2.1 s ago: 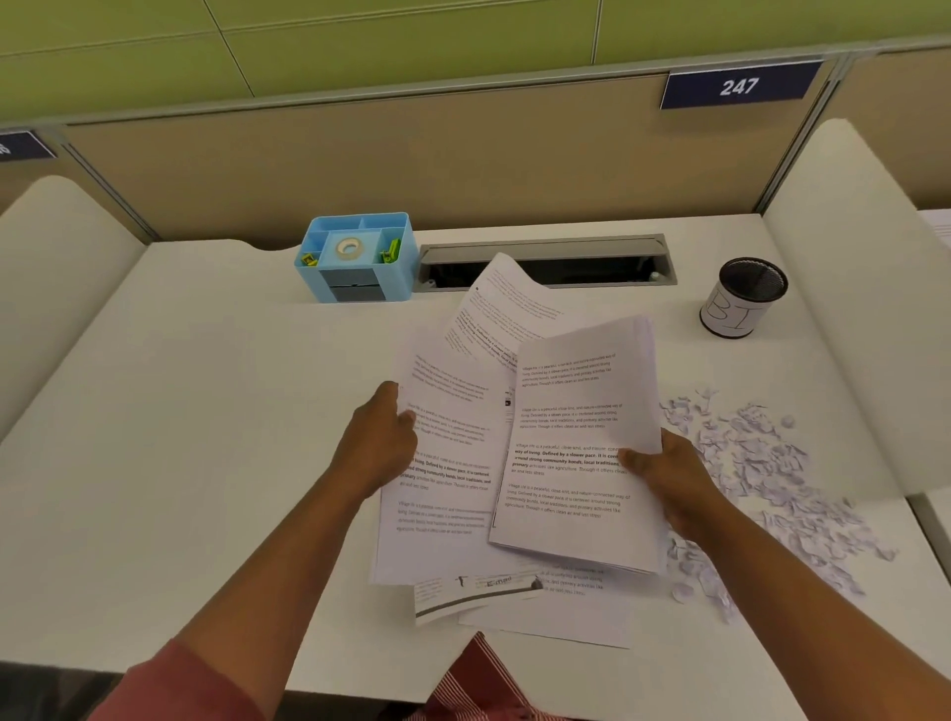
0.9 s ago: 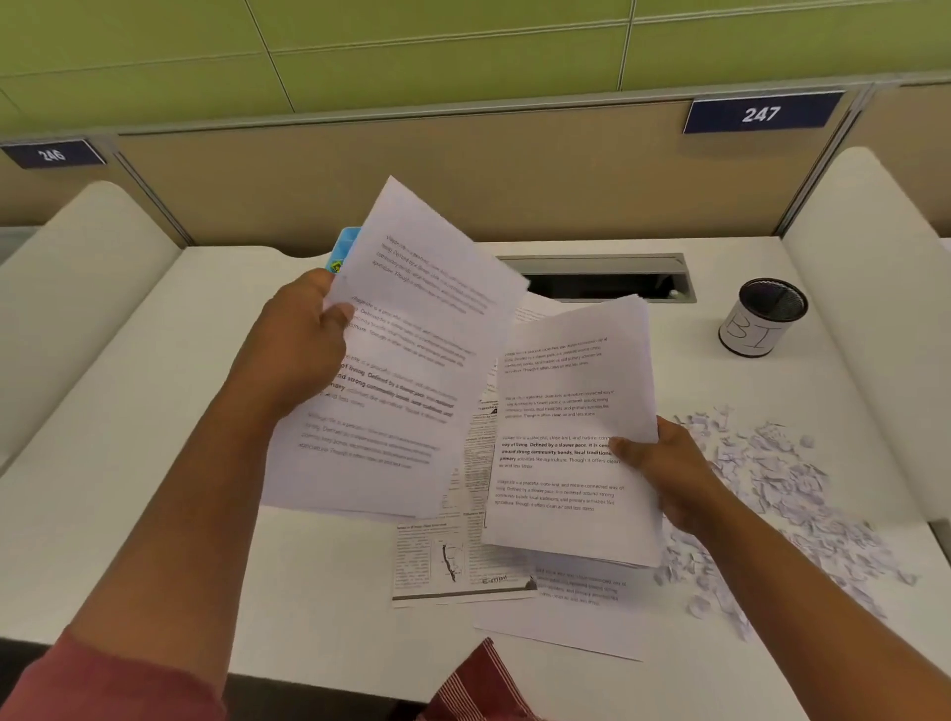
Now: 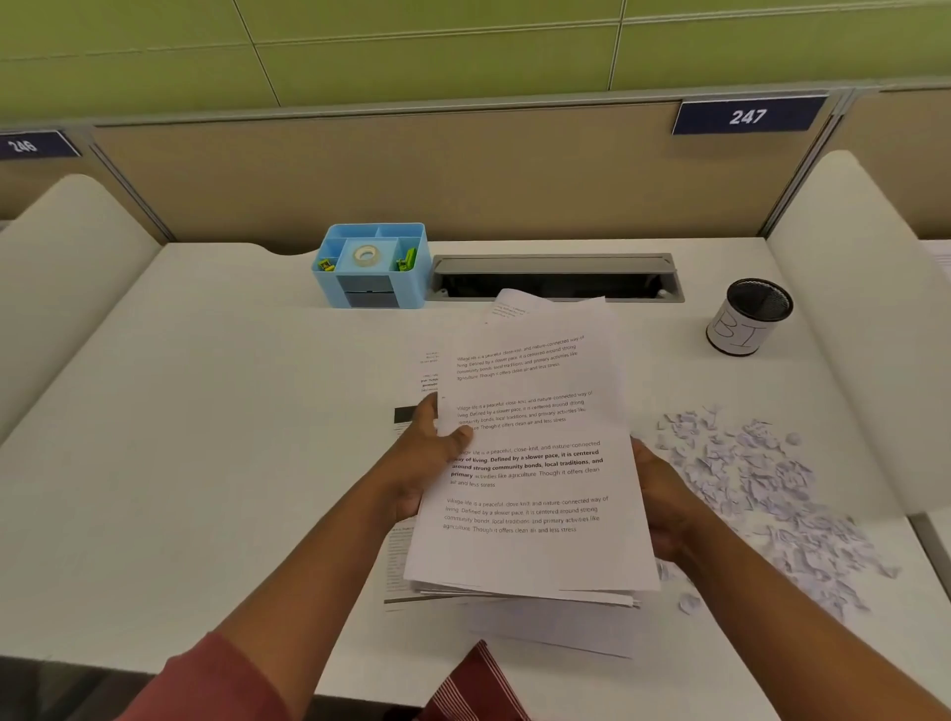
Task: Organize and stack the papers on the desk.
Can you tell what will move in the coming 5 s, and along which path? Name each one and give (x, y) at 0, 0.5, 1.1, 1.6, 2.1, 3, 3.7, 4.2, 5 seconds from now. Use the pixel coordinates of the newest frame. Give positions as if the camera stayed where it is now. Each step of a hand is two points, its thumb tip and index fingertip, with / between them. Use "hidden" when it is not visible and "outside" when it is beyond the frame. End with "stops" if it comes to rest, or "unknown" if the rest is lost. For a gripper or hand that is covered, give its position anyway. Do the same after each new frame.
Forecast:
stack of printed papers: (532, 449) (513, 409) (522, 387) (508, 441) (515, 445) (510, 447) (527, 453) (540, 412) (532, 474)
left hand: (473, 431)/(465, 403) (455, 418)/(452, 398) (433, 422)/(418, 396) (421, 462)/(416, 430) (412, 451)/(414, 423) (421, 456)/(425, 433) (433, 434)/(429, 416) (487, 443)/(480, 424) (478, 471)/(476, 439)
right hand: (594, 442)/(573, 438) (658, 413)/(587, 410) (582, 459)/(588, 421) (591, 472)/(587, 438) (603, 489)/(588, 447) (595, 494)/(587, 456) (611, 470)/(601, 441) (585, 472)/(593, 448) (578, 470)/(569, 447)

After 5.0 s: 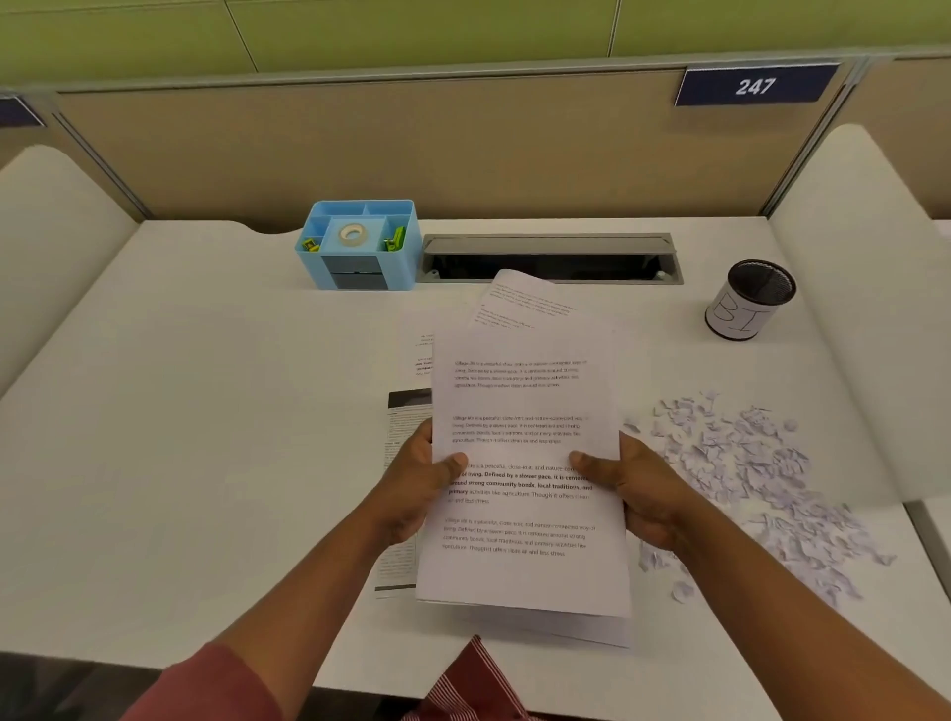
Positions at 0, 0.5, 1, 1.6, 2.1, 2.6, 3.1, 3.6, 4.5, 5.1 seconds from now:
stack of printed papers: (525, 464) (547, 473) (557, 460) (549, 468) (555, 471) (525, 468) (495, 452) (557, 419) (564, 386) (533, 402)
leaflet with dark header: (404, 439) (428, 478) (399, 436) (507, 465) (514, 471) (507, 469) (476, 448) (540, 405) (557, 372) (523, 392)
printed white sheet: (523, 303) (523, 303) (523, 303) (523, 303) (523, 303) (523, 303) (523, 303) (468, 342) (481, 327) (438, 371)
printed white sheet: (416, 351) (416, 351) (416, 351) (416, 351) (416, 351) (416, 351) (416, 351) (416, 351) (416, 351) (432, 398)
left hand: (468, 461)/(467, 427) (445, 489)/(388, 463) (340, 416)/(345, 410) (458, 435)/(451, 428) (472, 440)/(444, 412) (463, 452)/(471, 437) (443, 432)/(448, 418) (458, 377)/(450, 381) (458, 335)/(459, 343) (437, 395)/(400, 371)
right hand: (571, 461)/(562, 436) (582, 471)/(578, 447) (594, 457)/(590, 433) (568, 456)/(561, 436) (574, 463)/(566, 442) (572, 446)/(554, 438) (525, 464)/(524, 440) (584, 435)/(586, 412) (595, 398)/(596, 379) (566, 413)/(564, 395)

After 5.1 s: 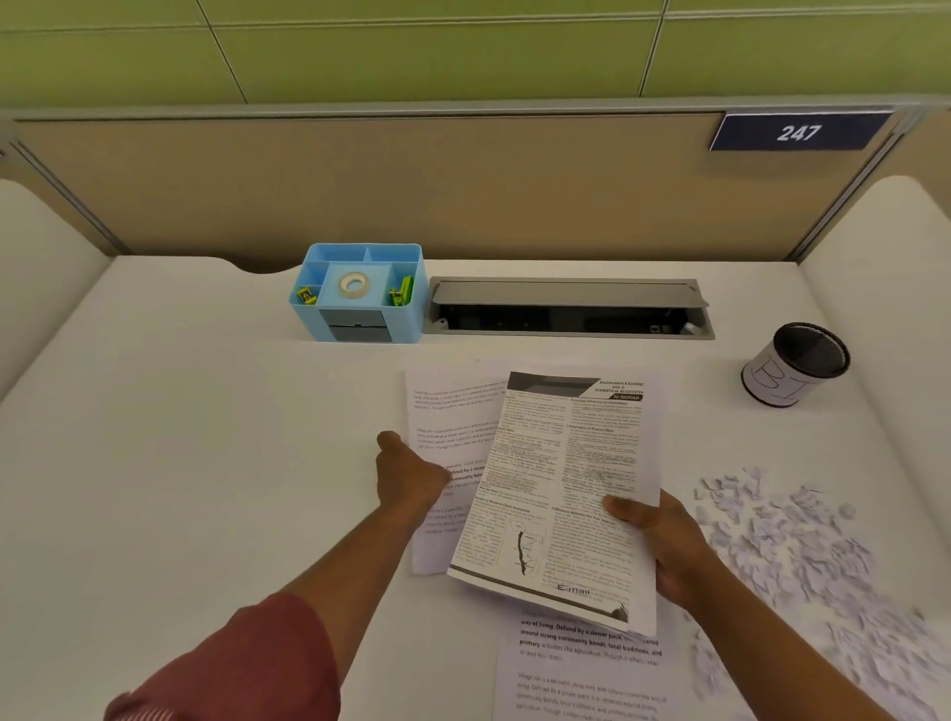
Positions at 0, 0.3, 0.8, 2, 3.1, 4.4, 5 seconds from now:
stack of printed papers: (565, 491) (573, 492) (564, 513) (477, 517) (474, 485) (459, 531) (461, 522)
leaflet with dark header: (559, 491) (567, 491) (554, 513) hidden hidden hidden hidden
printed white sheet: (458, 461) (459, 449) (400, 448) (489, 507) hidden hidden hidden
printed white sheet: (446, 476) (455, 456) (401, 457) hidden hidden hidden hidden
left hand: (452, 475)/(409, 448) (421, 447)/(420, 438) (346, 435)/(356, 421) (420, 525)/(439, 487) (350, 514)/(348, 484) (362, 532)/(359, 498) (358, 522)/(360, 499)
right hand: (605, 509)/(600, 481) (614, 513)/(609, 483) (591, 529)/(587, 498) (560, 503)/(522, 496) (544, 555)/(554, 508) (536, 582)/(548, 535) (546, 579)/(548, 536)

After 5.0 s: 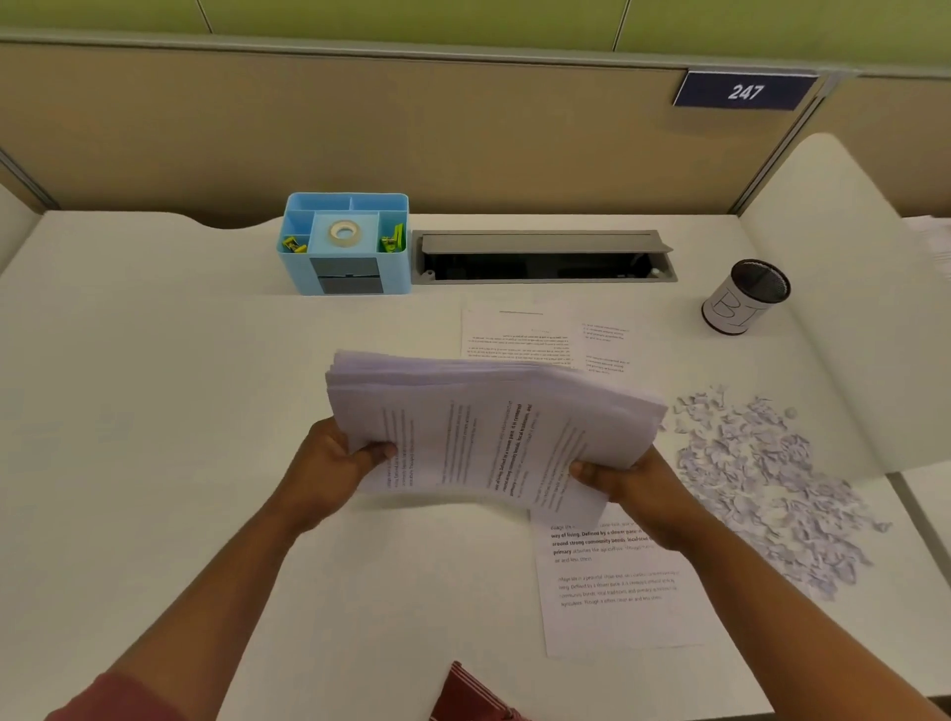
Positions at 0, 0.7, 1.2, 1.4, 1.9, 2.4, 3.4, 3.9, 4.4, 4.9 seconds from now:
stack of printed papers: (493, 434) (675, 379) (682, 391) (684, 437) (703, 493) (725, 465) (702, 458) (699, 442) (690, 419) (696, 409)
printed white sheet: (612, 557) (612, 557) (612, 557) (612, 557) (612, 557) (609, 541) (588, 553) (545, 457) (530, 393) (534, 386)
densely printed white sheet: (517, 339) (517, 339) (517, 339) (517, 339) (517, 339) (517, 339) (517, 339) (517, 339) (553, 355) (578, 366)
left hand: (392, 446)/(394, 424) (606, 415)/(588, 402) (609, 423)/(593, 389) (605, 448)/(602, 413) (613, 484)/(589, 468) (600, 541)/(544, 511) (573, 546)/(527, 512) (485, 448)/(484, 442) (490, 380)/(475, 382) (488, 374)/(481, 369)
right hand: (576, 472)/(573, 438) (721, 452)/(726, 420) (826, 445)/(798, 418) (826, 444)/(777, 431) (764, 486)/(749, 464) (778, 473)/(771, 453) (753, 464)/(747, 442) (749, 449)/(741, 428) (739, 423)/(737, 407) (746, 413)/(740, 396)

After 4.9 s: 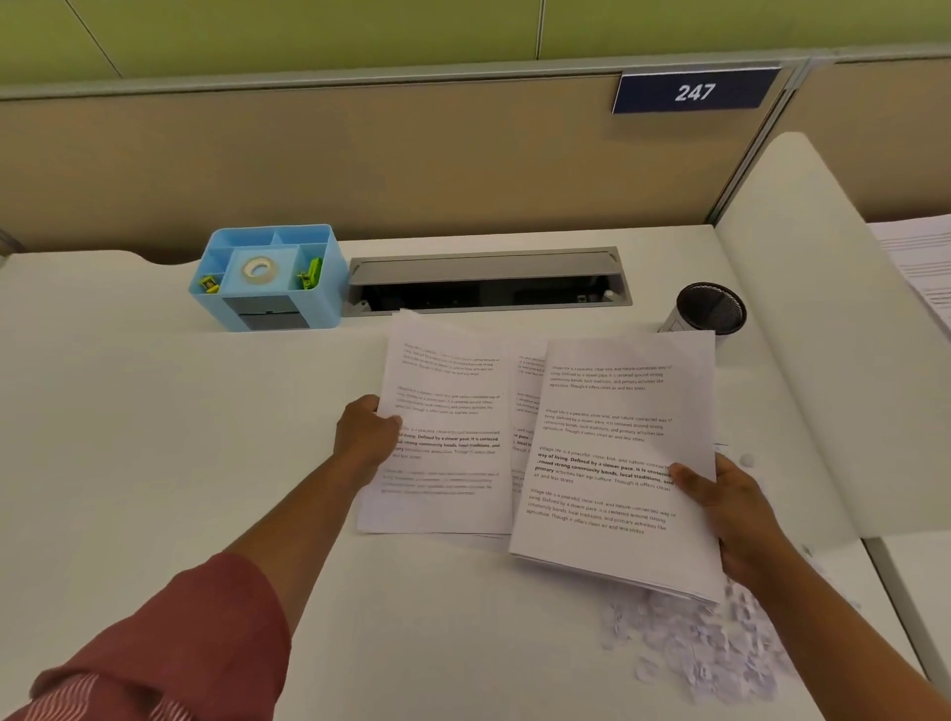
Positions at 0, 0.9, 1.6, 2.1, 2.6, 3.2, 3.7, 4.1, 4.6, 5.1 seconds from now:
stack of printed papers: (621, 461) (622, 461) (620, 457) (616, 455) (600, 462) (531, 524) (502, 537) (391, 448) (375, 420) (366, 479)
printed white sheet: (446, 431) (498, 439) (493, 433) (475, 410) (427, 465) (572, 664) hidden hidden hidden hidden
densely printed white sheet: (443, 428) (504, 428) (503, 424) (489, 399) (473, 622) hidden hidden hidden hidden hidden
printed white sheet: (528, 409) (528, 409) (460, 365) (438, 398) (531, 421) hidden hidden hidden hidden hidden
left hand: (398, 419)/(393, 411) (455, 426)/(436, 412) (452, 413)/(432, 389) (412, 387)/(417, 376) (365, 410)/(372, 395) (460, 512)/(456, 476) (430, 548)/(431, 492) (352, 488)/(327, 445) (243, 468)/(244, 429) (267, 505)/(263, 470)
right hand: (674, 468)/(672, 447) (671, 471)/(667, 448) (670, 470)/(666, 446) (667, 467)/(664, 446) (633, 466)/(628, 444) (604, 521)/(584, 485) (620, 496)/(556, 500) (456, 534)/(467, 480) (455, 490)/(459, 449) (454, 520)/(446, 482)

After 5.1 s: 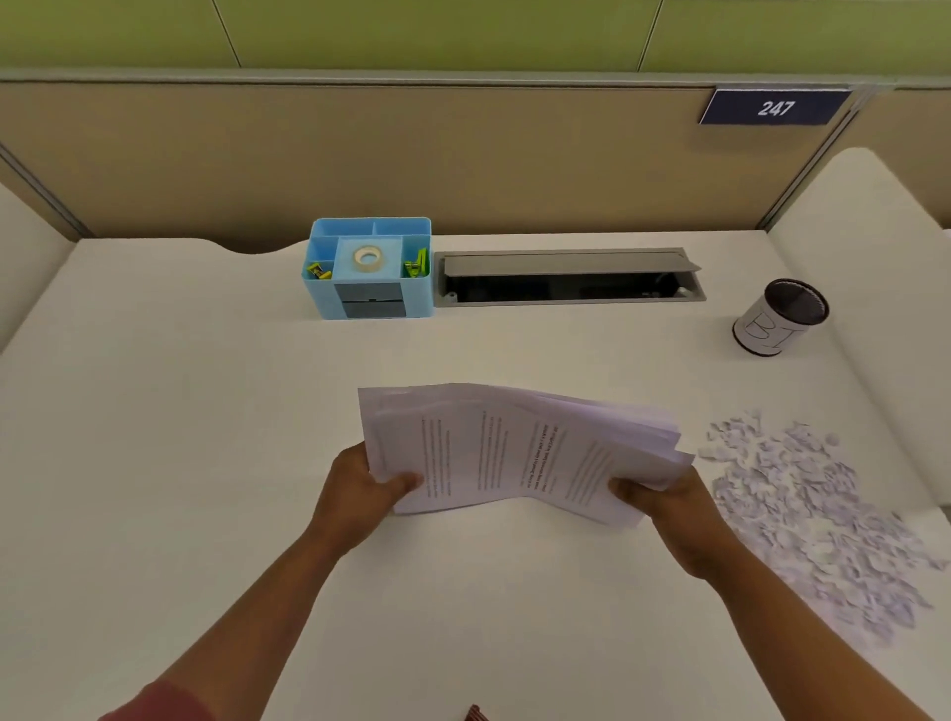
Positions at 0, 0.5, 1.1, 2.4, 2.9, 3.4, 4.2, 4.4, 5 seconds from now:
stack of printed papers: (520, 450) (527, 474) (521, 465) (519, 474) (513, 464) (511, 471) (572, 448) (579, 443) (505, 456)
left hand: (420, 477)/(409, 445) (400, 444)/(412, 440) (417, 462)/(403, 431) (429, 436)/(376, 409) (414, 473)/(404, 446) (414, 485)/(413, 460) (413, 458)/(445, 452) (505, 485)/(489, 463) (421, 479)/(403, 440)
right hand: (611, 487)/(605, 451) (612, 504)/(612, 460) (608, 502)/(603, 465) (606, 512)/(601, 477) (583, 511)/(588, 469) (580, 514)/(583, 473) (640, 507)/(632, 476) (636, 506)/(635, 485) (646, 466)/(605, 454)

